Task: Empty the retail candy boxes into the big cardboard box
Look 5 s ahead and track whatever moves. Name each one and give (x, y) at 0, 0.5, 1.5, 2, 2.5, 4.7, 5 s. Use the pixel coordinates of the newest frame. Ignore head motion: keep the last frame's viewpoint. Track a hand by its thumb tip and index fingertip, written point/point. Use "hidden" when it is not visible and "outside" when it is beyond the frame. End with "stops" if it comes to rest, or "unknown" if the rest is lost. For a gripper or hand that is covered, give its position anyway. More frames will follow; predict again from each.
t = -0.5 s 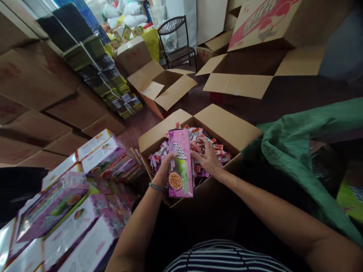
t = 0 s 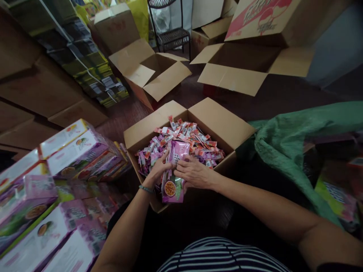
pink passion fruit candy box: (175, 172) (178, 169) (175, 156) (161, 157) (150, 145) (115, 137) (124, 132)
pile of purple and orange candy packets: (184, 145) (184, 145) (184, 145) (184, 145) (184, 145) (175, 162) (181, 160)
right hand: (180, 184)/(175, 174) (180, 179)/(179, 176) (175, 124)/(179, 137) (178, 131)/(186, 139) (166, 157)/(172, 137) (163, 184)/(160, 167) (165, 188)/(159, 178)

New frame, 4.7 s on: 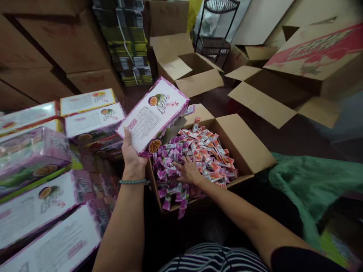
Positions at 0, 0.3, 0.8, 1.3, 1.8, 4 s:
pink passion fruit candy box: (153, 117) (163, 116) (154, 118) (144, 120) (271, 153) hidden
left hand: (127, 126)/(131, 119) (136, 132)/(149, 126) unknown
right hand: (173, 181)/(173, 162) (169, 185)/(165, 173) (197, 139)/(190, 141) (227, 136)/(227, 142) (326, 194)/(323, 152) (283, 271)/(278, 253)

